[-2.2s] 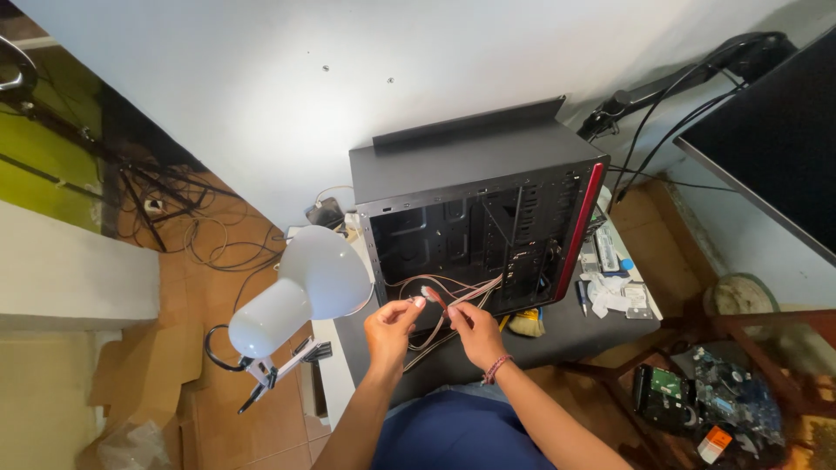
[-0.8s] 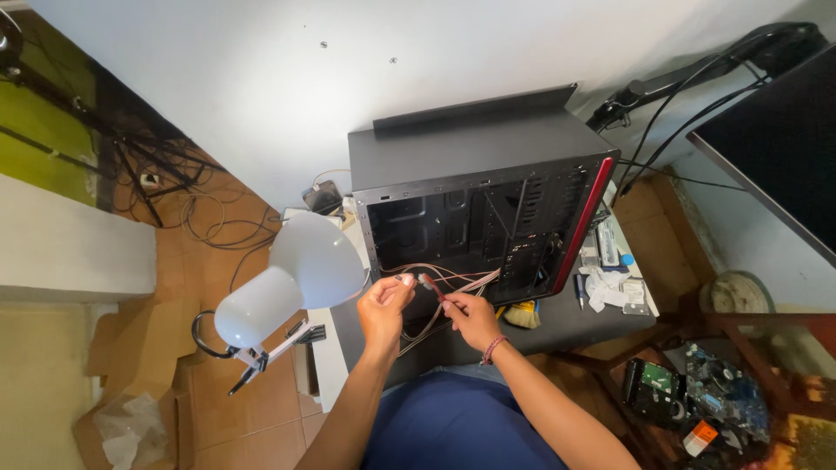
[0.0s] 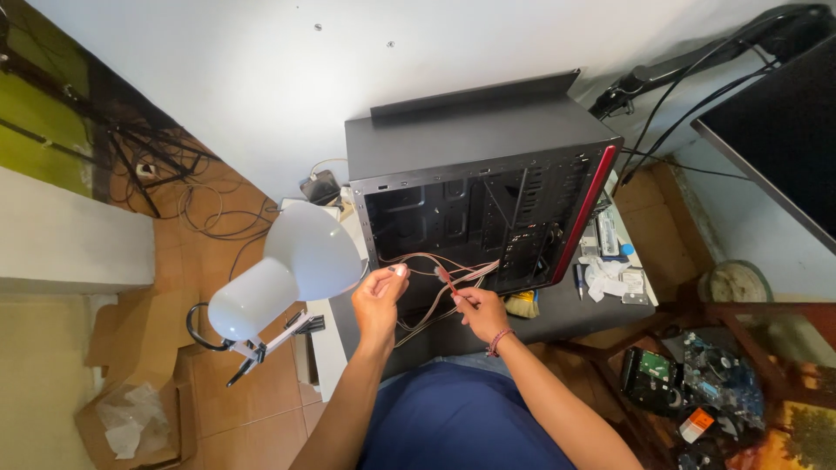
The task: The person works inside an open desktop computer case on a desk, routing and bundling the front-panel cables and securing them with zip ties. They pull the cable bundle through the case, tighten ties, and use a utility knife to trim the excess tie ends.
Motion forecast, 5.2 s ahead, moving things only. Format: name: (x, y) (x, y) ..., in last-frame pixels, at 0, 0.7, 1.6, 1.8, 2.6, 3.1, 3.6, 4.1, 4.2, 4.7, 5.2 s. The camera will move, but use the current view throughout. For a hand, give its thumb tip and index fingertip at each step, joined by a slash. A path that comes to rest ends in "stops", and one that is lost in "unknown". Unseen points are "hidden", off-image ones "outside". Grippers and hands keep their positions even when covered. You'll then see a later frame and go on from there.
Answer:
red toothbrush: (456, 291) (445, 307) (464, 299) (466, 307) (488, 293) (514, 299) (567, 298) (565, 321) (561, 317) (546, 297) (546, 297)
front-panel cable bundle: (439, 290) (437, 291) (440, 293) (443, 295) (464, 288) (472, 279) (506, 260) (510, 252) (504, 255) (494, 261) (494, 255)
left hand: (401, 271)/(402, 271) (399, 271)/(402, 271) (416, 311)/(415, 312) (427, 325)/(430, 316) (453, 293)/(458, 309) (442, 287)/(452, 281) (476, 291)/(496, 264) (502, 261)/(504, 260) (498, 263)/(506, 272) (488, 267)/(500, 289) (482, 257)/(482, 244)
right hand: (453, 299)/(451, 296) (443, 301)/(438, 299) (457, 269)/(447, 273) (451, 281)/(449, 283) (485, 279)/(481, 294) (509, 291)/(501, 298) (564, 296)/(565, 291) (539, 295)/(534, 295) (528, 310)/(520, 300) (507, 311)/(501, 304) (498, 313)/(491, 308)

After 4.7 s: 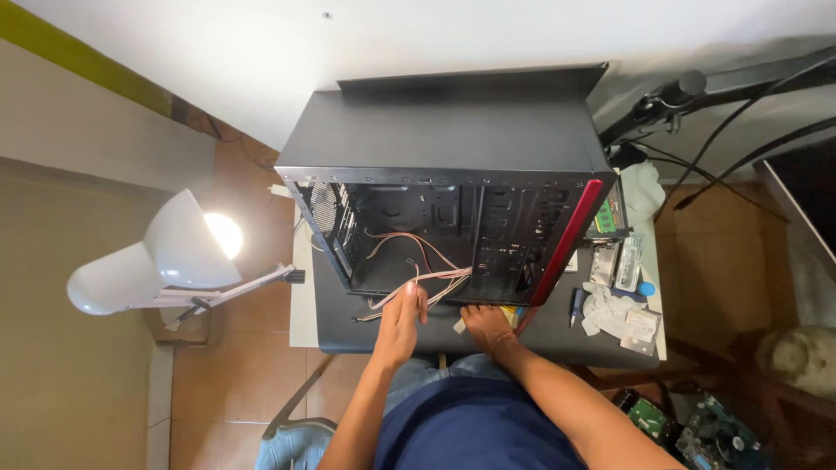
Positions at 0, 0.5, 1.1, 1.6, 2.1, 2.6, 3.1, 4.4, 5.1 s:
small yellow paintbrush: (462, 322) (450, 323) (421, 300) (408, 283) (406, 283) (432, 282) (398, 269) (398, 272) (397, 279)
front-panel cable bundle: (425, 279) (421, 274) (397, 285) (387, 291) (388, 295) (384, 287) (377, 293) (384, 287) (390, 298)
left hand: (413, 285)/(424, 309) (405, 273)/(415, 259) (385, 271)/(391, 273) (380, 287)/(385, 287) (381, 289)/(386, 291) (373, 294)/(375, 296) (327, 322)/(334, 314) (355, 310)/(360, 300) (385, 328)/(383, 320)
right hand: (471, 320)/(468, 311) (457, 321)/(452, 314) (432, 299)/(415, 291) (395, 286)/(399, 275) (399, 285)/(398, 275) (422, 275)/(420, 270) (386, 268)/(389, 265) (383, 265)/(384, 260) (387, 275)/(394, 273)

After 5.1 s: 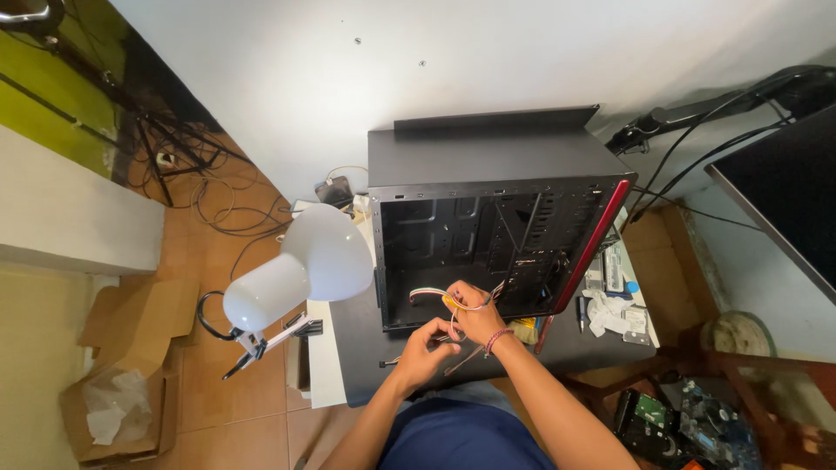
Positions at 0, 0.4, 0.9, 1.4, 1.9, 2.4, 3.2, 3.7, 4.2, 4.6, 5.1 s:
small yellow paintbrush: (452, 304) (448, 303) (466, 282) (455, 289) (484, 290) (489, 299) (541, 315) (588, 327) (568, 313) stops
front-panel cable bundle: (456, 320) (448, 319) (452, 317) (454, 325) (461, 320) (465, 312) (471, 306) (475, 295) (482, 299) (482, 310) (472, 305)
left hand: (460, 348)/(455, 341) (435, 327)/(445, 323) (418, 330)/(429, 335) (444, 331)/(451, 339) (418, 330)/(423, 330) (418, 336)/(417, 323) (466, 304)/(469, 301) (467, 297)/(466, 292) (469, 298)/(467, 294) (480, 308)/(479, 302) (457, 312)/(458, 303)
right hand: (447, 300)/(452, 297) (453, 304)/(444, 290) (471, 287)/(468, 277) (463, 294)/(464, 285) (469, 285)/(463, 290) (472, 302)/(476, 298) (526, 316)/(521, 302) (586, 321)/(590, 316) (552, 327)/(554, 327) (495, 303)/(488, 310) (500, 292)/(495, 295)

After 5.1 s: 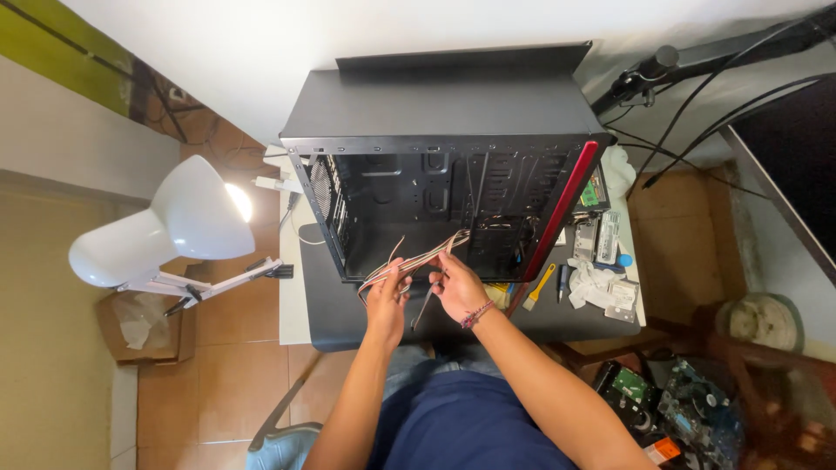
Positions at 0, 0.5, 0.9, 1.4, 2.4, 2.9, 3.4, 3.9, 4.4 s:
front-panel cable bundle: (413, 264) (408, 264) (415, 266) (413, 260) (400, 232) stops
left hand: (394, 270)/(401, 260) (391, 270)/(403, 264) (396, 265)/(407, 266) (403, 262)/(411, 262) (381, 240)/(391, 237) (378, 241)/(386, 241) (386, 241)/(388, 238) (387, 237)/(392, 226) (385, 240)/(393, 231)
right hand: (444, 253)/(439, 256) (436, 240)/(432, 243) (432, 257)/(446, 236) (428, 259)/(426, 259) (412, 230)/(416, 222) (409, 231)/(413, 225) (410, 230)/(409, 217) (413, 234)/(415, 226) (419, 239)/(417, 233)

